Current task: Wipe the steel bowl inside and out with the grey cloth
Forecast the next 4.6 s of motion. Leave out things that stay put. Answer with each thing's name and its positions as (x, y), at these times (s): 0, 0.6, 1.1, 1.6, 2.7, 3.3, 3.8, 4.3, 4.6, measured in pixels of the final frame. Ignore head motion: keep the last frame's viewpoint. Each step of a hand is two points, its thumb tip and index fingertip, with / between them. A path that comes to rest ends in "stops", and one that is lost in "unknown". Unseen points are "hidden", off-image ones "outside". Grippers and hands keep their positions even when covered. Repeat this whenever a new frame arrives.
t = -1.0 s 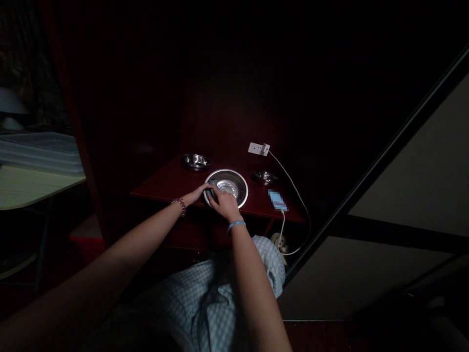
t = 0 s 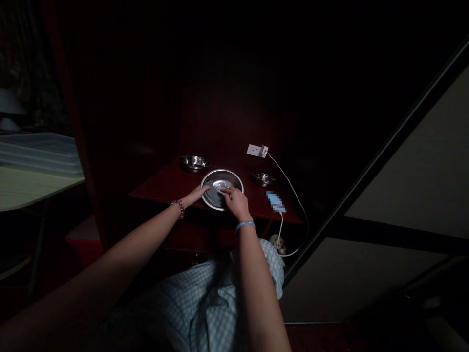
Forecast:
right hand: (226, 193)/(221, 189) (220, 203)/(220, 200) (222, 200)/(222, 198) (220, 201)/(219, 200) (214, 200)/(208, 195) (212, 194)/(213, 183) (204, 198)/(209, 185) stops

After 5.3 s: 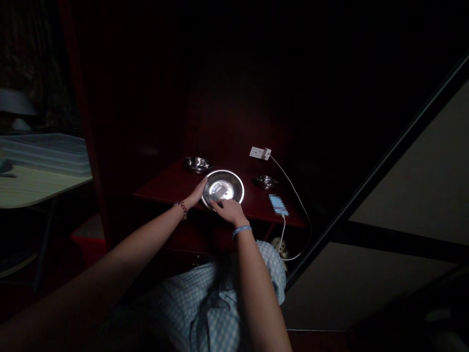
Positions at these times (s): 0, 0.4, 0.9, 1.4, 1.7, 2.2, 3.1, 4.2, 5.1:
large steel bowl: (223, 191) (224, 190) (227, 191) (230, 194) (229, 192) (224, 190) (217, 180) (231, 187) (230, 182)
grey cloth: (213, 201) (232, 196) (238, 191) (230, 191) (220, 196) (216, 201) (260, 183) (241, 200) (228, 190)
left hand: (208, 175)/(214, 176) (210, 177)/(214, 178) (215, 183)/(218, 183) (218, 184)/(221, 185) (217, 185)/(220, 186) (212, 179)/(216, 180) (203, 174)/(209, 175) (219, 185)/(221, 168) (227, 175)/(230, 178)
right hand: (209, 200)/(214, 202) (221, 197)/(227, 198) (225, 196)/(233, 187) (218, 192)/(221, 185) (215, 189)/(212, 189) (210, 205)/(211, 197) (259, 185)/(261, 180) (247, 186)/(241, 188) unknown

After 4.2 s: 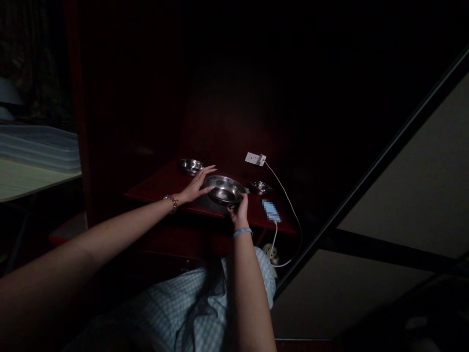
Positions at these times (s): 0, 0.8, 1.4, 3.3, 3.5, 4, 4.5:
large steel bowl: (225, 191) (224, 186) (213, 194) stops
grey cloth: (234, 204) (221, 194) (210, 184) (230, 190) (238, 192) (251, 183) (209, 186)
left hand: (213, 189)/(216, 172) (222, 179)/(225, 182) (203, 179)/(214, 178) (205, 184)/(209, 186) (203, 184)/(208, 185) (205, 185)/(207, 186) (207, 189)/(210, 188)

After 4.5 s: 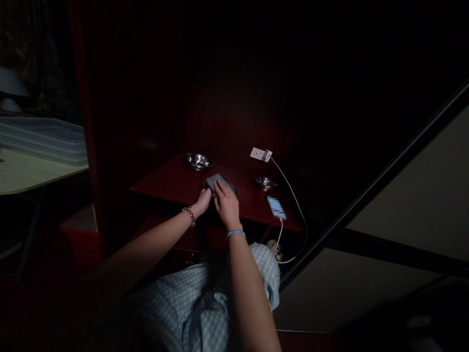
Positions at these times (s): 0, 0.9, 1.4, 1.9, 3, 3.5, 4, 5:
large steel bowl: (220, 192) (220, 191) (225, 183) (226, 183) (224, 190) stops
grey cloth: (216, 183) (240, 189) (235, 202) stops
left hand: (214, 185)/(216, 185) (208, 180)/(214, 180) (206, 174)/(216, 171) (212, 174)/(219, 172) (212, 186)/(214, 183) unknown
right hand: (217, 195)/(214, 182) (241, 195)/(243, 188) (238, 197)/(238, 195) (239, 185)/(237, 189) (240, 188)/(237, 191) (240, 190)/(237, 191) (240, 193)/(237, 191) (237, 198)/(238, 198)

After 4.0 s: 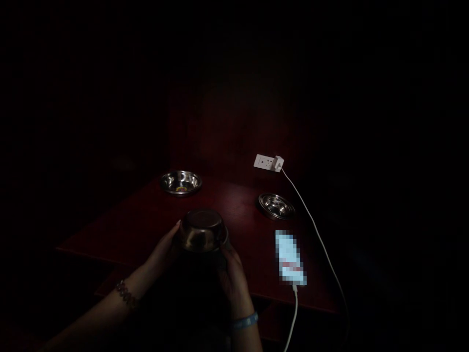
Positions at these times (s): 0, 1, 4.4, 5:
grey cloth: (216, 254) (222, 250) (197, 214) (203, 215)
right hand: (219, 243)/(218, 236) (219, 246)/(223, 243) (192, 211)/(200, 205) (200, 214)/(212, 206)

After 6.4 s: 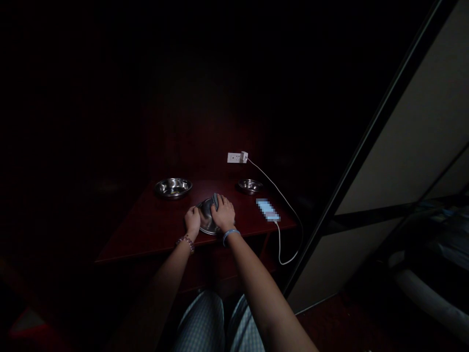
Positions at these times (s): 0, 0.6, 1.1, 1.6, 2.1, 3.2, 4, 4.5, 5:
grey cloth: (215, 202) (217, 204) (219, 205) (219, 200) (225, 203) (231, 206) (226, 209) (214, 213) (207, 212)
right hand: (213, 204)/(218, 194) (214, 206)/(218, 195) (218, 205)/(217, 197) (222, 196)/(216, 195) (229, 204)/(224, 198) (231, 209)/(230, 200) (227, 212)/(224, 202) (214, 222)/(208, 208) (207, 214)/(200, 205)

